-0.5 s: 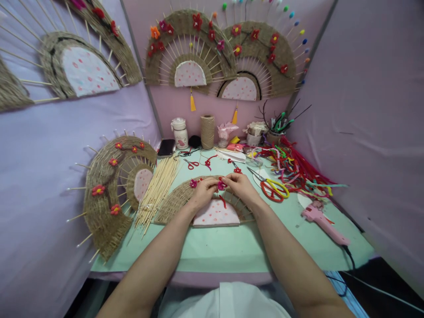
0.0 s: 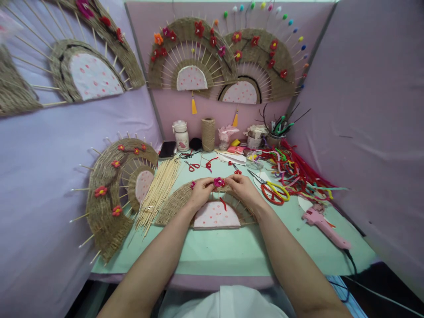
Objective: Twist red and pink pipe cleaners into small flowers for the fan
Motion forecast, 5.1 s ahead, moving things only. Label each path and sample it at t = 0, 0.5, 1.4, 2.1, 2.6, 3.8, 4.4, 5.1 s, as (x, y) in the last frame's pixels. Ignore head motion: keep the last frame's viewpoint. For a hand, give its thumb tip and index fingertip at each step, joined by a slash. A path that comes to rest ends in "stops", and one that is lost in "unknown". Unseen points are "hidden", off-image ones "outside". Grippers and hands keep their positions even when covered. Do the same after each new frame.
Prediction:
right hand: (225, 178)/(224, 183) (223, 182)/(223, 185) (219, 181)/(218, 185) (215, 183)/(214, 187) (216, 181)/(219, 187) (224, 178)/(224, 184) (226, 174)/(223, 180) (219, 183)/(221, 186)

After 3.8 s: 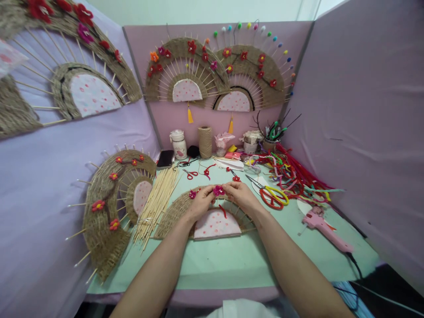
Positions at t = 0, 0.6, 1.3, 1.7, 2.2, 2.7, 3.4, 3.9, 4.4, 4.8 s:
left hand: (220, 191)/(222, 192) (216, 187)/(218, 190) (216, 189)/(217, 189) (213, 188)/(215, 186) (218, 190)/(218, 189) (216, 188)/(216, 187) (217, 188)/(215, 189) (216, 187)/(216, 188) (219, 192)/(222, 191) (218, 191)/(221, 195)

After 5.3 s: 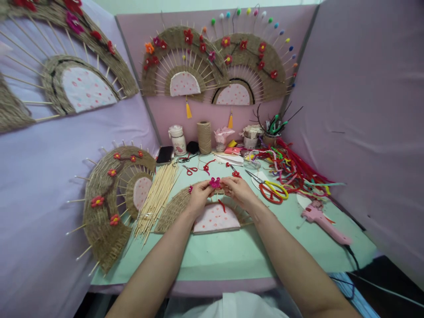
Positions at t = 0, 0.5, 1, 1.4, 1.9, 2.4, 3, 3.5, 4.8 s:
magenta pipe cleaner flower: (215, 183) (216, 183) (215, 182) (213, 181) (206, 178) (214, 182) (206, 178) (208, 180) (209, 180)
left hand: (216, 185)/(218, 186) (216, 186)/(220, 184) (214, 185)/(217, 184) (213, 183)/(216, 183) (210, 180)/(209, 181) (215, 182)/(215, 187) (208, 180)/(210, 178) (212, 182)/(211, 182) (210, 182)/(211, 182)
right hand: (221, 180)/(221, 184) (219, 184)/(223, 190) (219, 182)/(222, 189) (216, 184)/(218, 189) (217, 180)/(215, 185) (222, 177)/(219, 171) (212, 188)/(208, 186) (221, 181)/(221, 185) (222, 184)/(212, 176)

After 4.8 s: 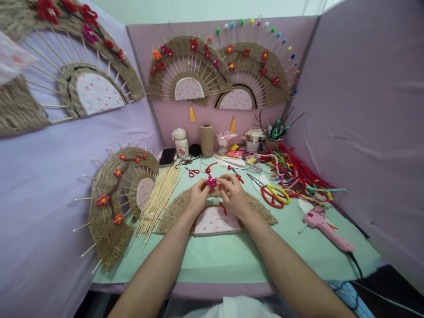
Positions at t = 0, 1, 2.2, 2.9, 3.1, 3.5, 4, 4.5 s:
left hand: (211, 185)/(213, 184) (211, 186)/(214, 185) (213, 184)/(215, 180) (209, 183)/(211, 183) (217, 188)/(214, 184) (213, 185)/(210, 182) (216, 186)/(213, 184) (220, 188)/(219, 187)
right hand: (223, 187)/(215, 179) (221, 189)/(213, 184) (222, 183)/(221, 186) (225, 181)/(224, 183) (224, 181)/(223, 182) (225, 182)/(224, 181) (226, 182)/(224, 180) (223, 186)/(221, 188)

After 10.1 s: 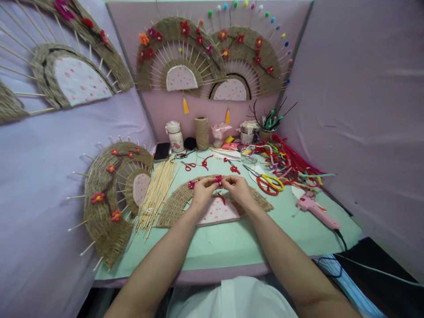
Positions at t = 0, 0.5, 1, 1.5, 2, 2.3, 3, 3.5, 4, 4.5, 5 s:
left hand: (222, 182)/(221, 179) (221, 181)/(221, 179) (220, 182)/(220, 180) (219, 184)/(218, 182) (219, 183)/(218, 182) (220, 182)/(217, 181) (221, 184)/(218, 183) (219, 182)/(216, 182) (212, 177)/(212, 178) (219, 182)/(217, 180) (221, 183)/(218, 182)

